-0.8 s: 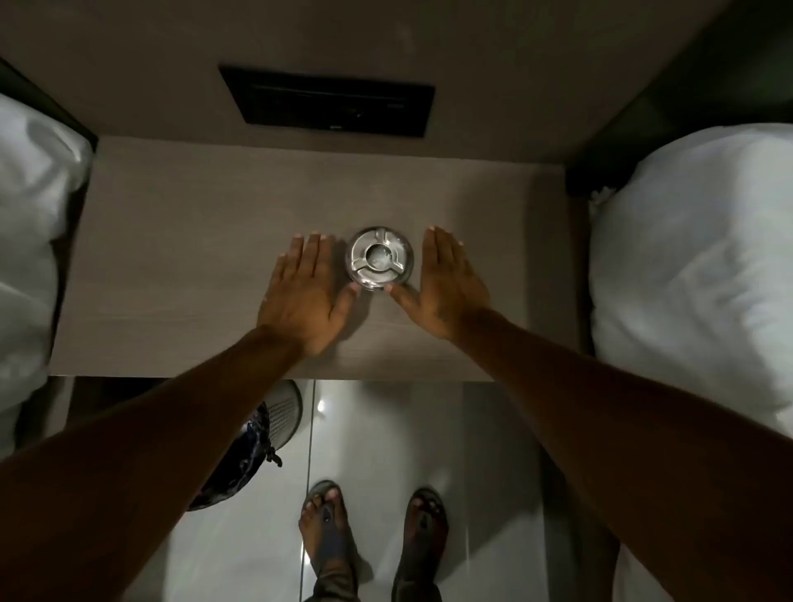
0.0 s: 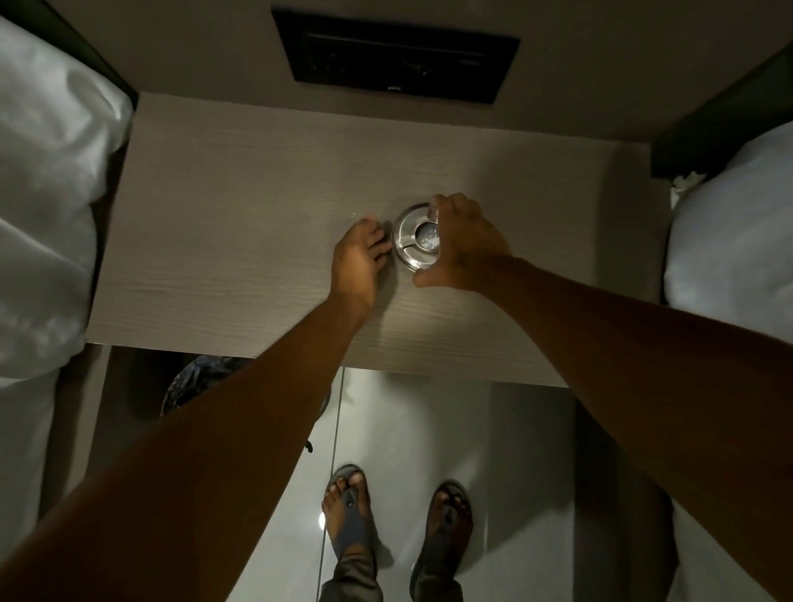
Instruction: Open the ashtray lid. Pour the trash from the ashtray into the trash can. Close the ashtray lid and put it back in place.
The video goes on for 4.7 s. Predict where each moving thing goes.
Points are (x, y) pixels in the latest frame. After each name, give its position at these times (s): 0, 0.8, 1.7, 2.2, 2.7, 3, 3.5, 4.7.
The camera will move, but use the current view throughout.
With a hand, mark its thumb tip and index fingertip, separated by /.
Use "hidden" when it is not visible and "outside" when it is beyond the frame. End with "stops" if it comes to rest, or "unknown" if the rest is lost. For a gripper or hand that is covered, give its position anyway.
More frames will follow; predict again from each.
round metal ashtray lid with center hole: (426, 236) (399, 240) (411, 247) (384, 248) stops
round metal ashtray bowl: (426, 238) (397, 244) (323, 278) (298, 287) (226, 345) (180, 410) (230, 392) (238, 398)
left hand: (370, 220)/(391, 223) (379, 202)/(434, 226) (281, 251)/(349, 248) (262, 259)/(336, 257) (188, 327)/(233, 315) (198, 387)/(159, 397) (247, 376)/(212, 395) (210, 371)/(244, 379)
right hand: (416, 287)/(433, 210) (412, 291)/(392, 195) (401, 295)/(410, 215) (378, 290)/(391, 219) (392, 307)/(444, 239) stops

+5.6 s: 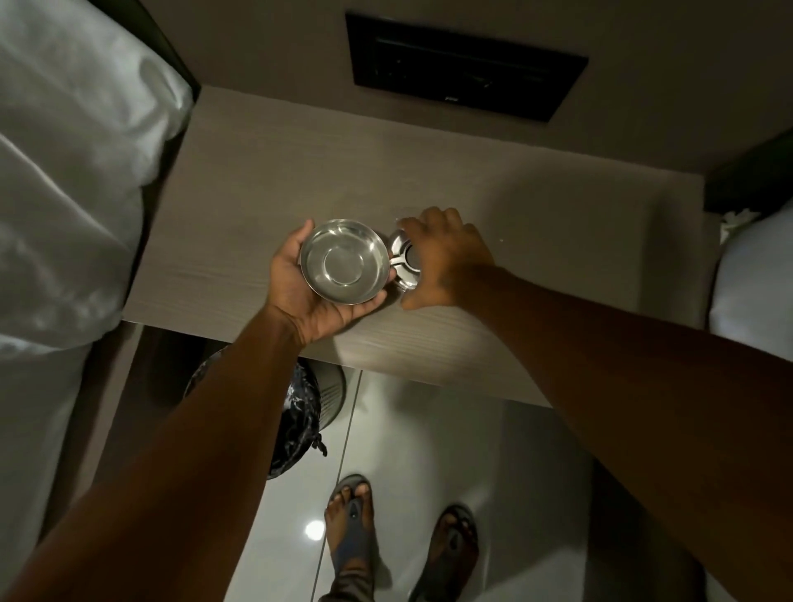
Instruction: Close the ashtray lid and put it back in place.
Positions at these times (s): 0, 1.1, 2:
round metal ashtray lid with center hole: (410, 258) (435, 250) (453, 253)
round metal ashtray bowl: (344, 262) (434, 254) (456, 256)
left hand: (315, 225)/(374, 246) (418, 222)/(468, 229) (391, 244)/(393, 224)
right hand: (404, 305)/(406, 225) (421, 293)/(436, 213) (435, 299)/(459, 213)

